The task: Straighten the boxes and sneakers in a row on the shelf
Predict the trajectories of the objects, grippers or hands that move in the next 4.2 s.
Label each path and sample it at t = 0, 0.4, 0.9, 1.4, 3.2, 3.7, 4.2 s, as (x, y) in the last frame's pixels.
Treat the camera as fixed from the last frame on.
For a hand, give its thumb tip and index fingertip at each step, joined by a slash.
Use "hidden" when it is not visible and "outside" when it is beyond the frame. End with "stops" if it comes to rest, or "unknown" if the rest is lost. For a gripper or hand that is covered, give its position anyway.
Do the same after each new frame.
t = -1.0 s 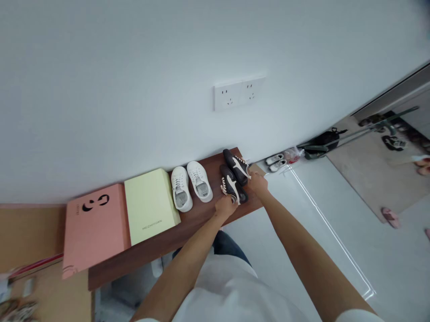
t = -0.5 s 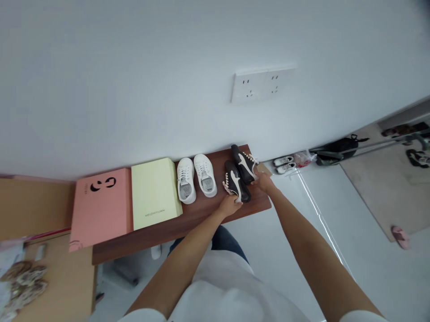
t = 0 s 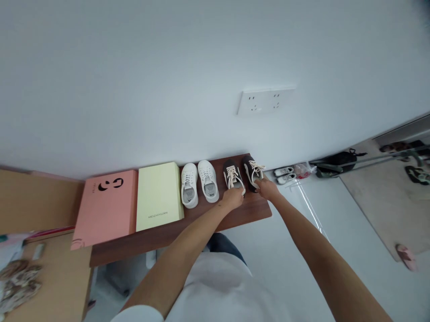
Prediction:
black sneaker with cream laces: (233, 177) (230, 175) (229, 174) (229, 173) (187, 190) stops
black sneaker with cream laces: (253, 173) (247, 169) (246, 168) (247, 169) (198, 188) stops
pink shoe box: (105, 207) (105, 207) (105, 207) (105, 207) (93, 215) (81, 219) (89, 211)
left hand: (242, 197)/(242, 194) (237, 194)/(238, 192) (236, 194)/(237, 192) (241, 191)/(236, 188) (65, 230)/(89, 230) (73, 254)/(78, 234) (119, 237)/(117, 219)
right hand: (257, 191)/(255, 185) (253, 186)/(251, 186) (253, 187)/(250, 186) (247, 188)/(248, 185) unknown

